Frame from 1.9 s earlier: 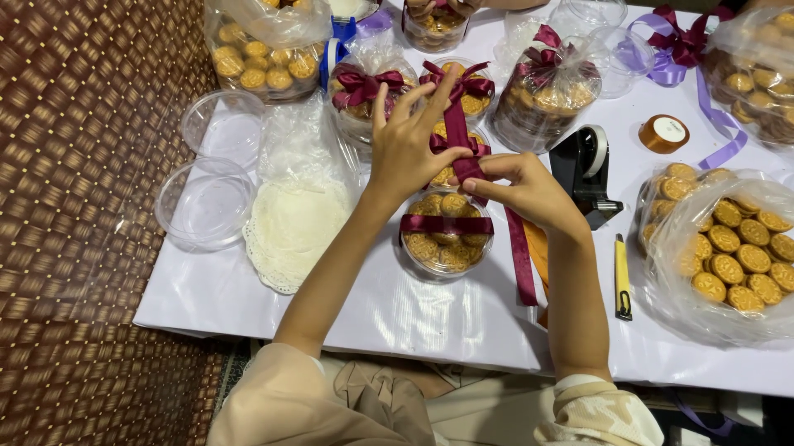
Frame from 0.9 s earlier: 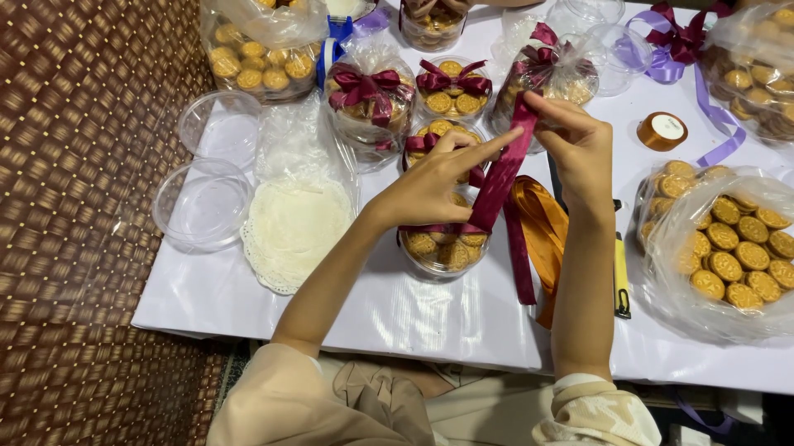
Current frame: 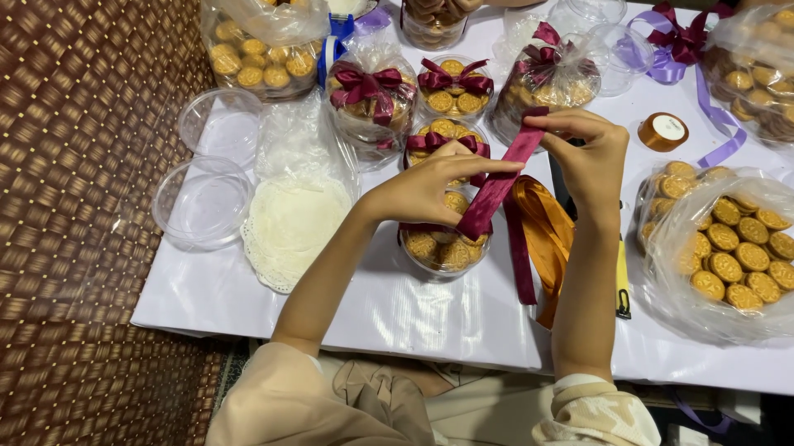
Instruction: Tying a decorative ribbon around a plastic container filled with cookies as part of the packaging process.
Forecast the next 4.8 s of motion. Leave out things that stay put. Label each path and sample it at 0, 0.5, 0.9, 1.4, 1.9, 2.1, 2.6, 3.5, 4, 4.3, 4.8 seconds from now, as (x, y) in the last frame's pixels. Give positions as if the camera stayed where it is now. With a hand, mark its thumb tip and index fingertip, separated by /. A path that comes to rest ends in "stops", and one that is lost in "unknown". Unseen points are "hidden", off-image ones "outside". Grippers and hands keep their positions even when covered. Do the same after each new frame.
maroon satin ribbon: (501, 181) (476, 124) (463, 122) (473, 135) (474, 147) (475, 145) (480, 144) (472, 147) (471, 143) (485, 153) (494, 162)
left hand: (481, 232)/(511, 168) (486, 173)/(473, 87) (448, 144)/(454, 79) (471, 154)/(483, 101) (482, 153)/(490, 109) (477, 165)/(491, 109) (481, 164)/(491, 109) (486, 161)/(467, 88) (475, 160)/(465, 91) (497, 185)/(493, 109) (505, 200)/(499, 120)
right hand: (520, 131)/(531, 118) (510, 147)/(511, 137) (501, 159)/(501, 144) (477, 155)/(459, 153) (498, 181)/(457, 164) (505, 163)/(467, 162) (467, 148)/(502, 158) (484, 150)/(482, 174) (506, 156)/(515, 170) (535, 137)/(504, 141) (506, 125)/(539, 129)

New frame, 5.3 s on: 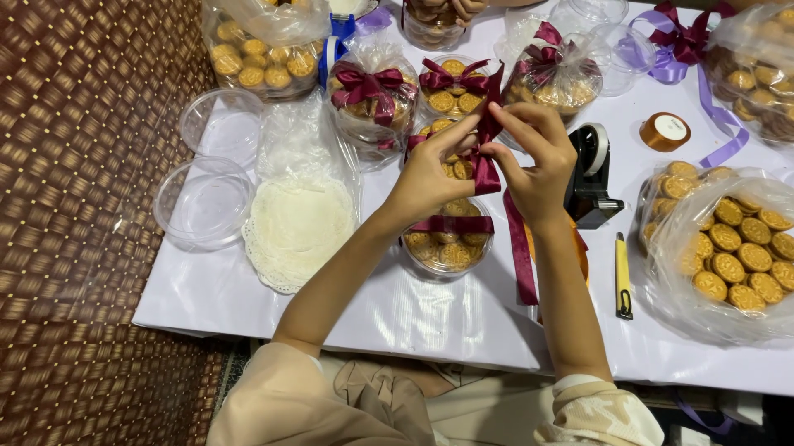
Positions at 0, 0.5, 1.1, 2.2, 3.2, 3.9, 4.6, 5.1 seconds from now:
maroon satin ribbon: (488, 139) (477, 134) (477, 138) (473, 150) (474, 157) (475, 153) (468, 148) (469, 148)
left hand: (493, 188)/(476, 114) (487, 181)/(468, 109) (487, 181)/(471, 117) (474, 179)/(474, 118) (455, 174)/(481, 124) (462, 164)/(487, 124) (454, 160)/(477, 108) (457, 158)/(478, 105)
right hand: (478, 139)/(492, 105) (471, 149)/(480, 108) (487, 122)/(479, 114) (478, 140)/(477, 136) (480, 145)/(474, 149) (476, 137)/(479, 157) (475, 136)/(470, 138) (470, 131)/(472, 133)

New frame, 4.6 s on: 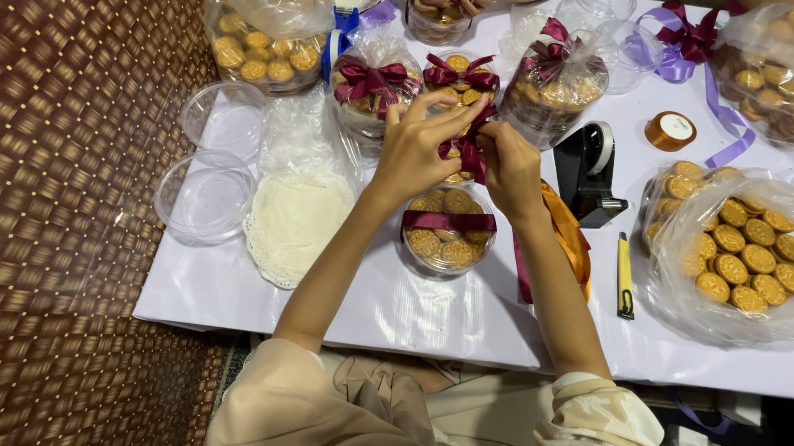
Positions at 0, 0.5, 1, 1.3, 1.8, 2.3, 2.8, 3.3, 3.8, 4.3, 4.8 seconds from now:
left hand: (457, 155)/(482, 103) (460, 154)/(483, 100) (461, 157)/(483, 101) (457, 154)/(478, 95) (460, 157)/(485, 109) (465, 159)/(489, 120) (458, 155)/(483, 107) (454, 153)/(484, 110) (441, 140)/(471, 96) (448, 156)/(477, 110) (456, 153)/(480, 95)
right hand: (480, 131)/(475, 134) (476, 126)/(477, 128) (488, 122)/(488, 126) (472, 128)/(476, 112) (480, 128)/(478, 130) (466, 148)/(485, 154) (471, 136)/(476, 140) (488, 155)/(473, 134) (481, 132)/(479, 132) (487, 147)/(495, 140) (485, 134)/(483, 137)

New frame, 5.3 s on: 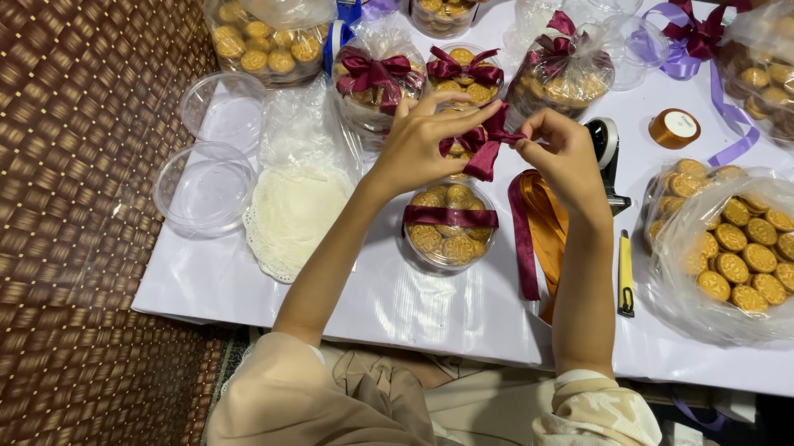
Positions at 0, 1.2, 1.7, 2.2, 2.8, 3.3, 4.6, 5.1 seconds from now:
maroon satin ribbon: (491, 136) (483, 140) (469, 138) (476, 143) (479, 149) (475, 146) (480, 150) (468, 140)
left hand: (472, 158)/(495, 109) (467, 156)/(496, 100) (454, 140)/(477, 85) (459, 151)/(488, 95) (460, 155)/(491, 101) (466, 157)/(485, 105) (462, 144)/(493, 107) (451, 130)/(487, 89)
right hand: (519, 147)/(523, 144) (492, 131)/(490, 131) (481, 153)/(476, 139) (509, 160)/(488, 126) (489, 152)/(491, 158) (493, 155)/(474, 142) (494, 136)/(500, 138) (498, 136)/(501, 146)

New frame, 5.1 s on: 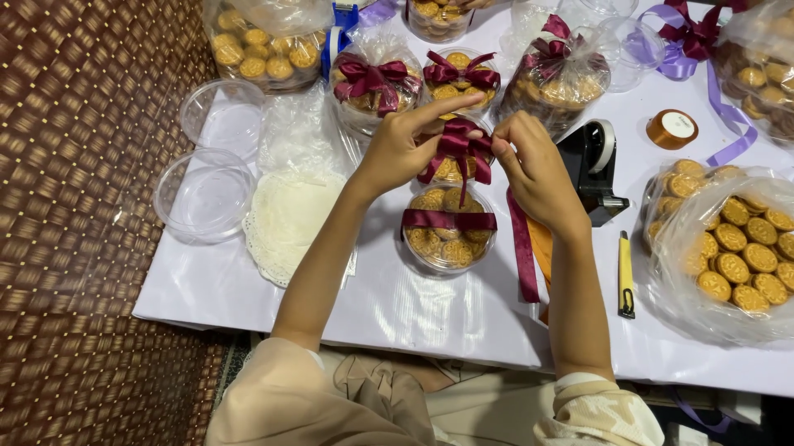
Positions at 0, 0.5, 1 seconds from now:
maroon satin ribbon: (462, 141) (459, 138) (447, 122)
left hand: (445, 131)/(479, 90) (458, 131)/(468, 85) (413, 115)/(437, 66)
right hand: (491, 136)/(495, 147) (490, 147)/(489, 126) (491, 148)/(494, 126)

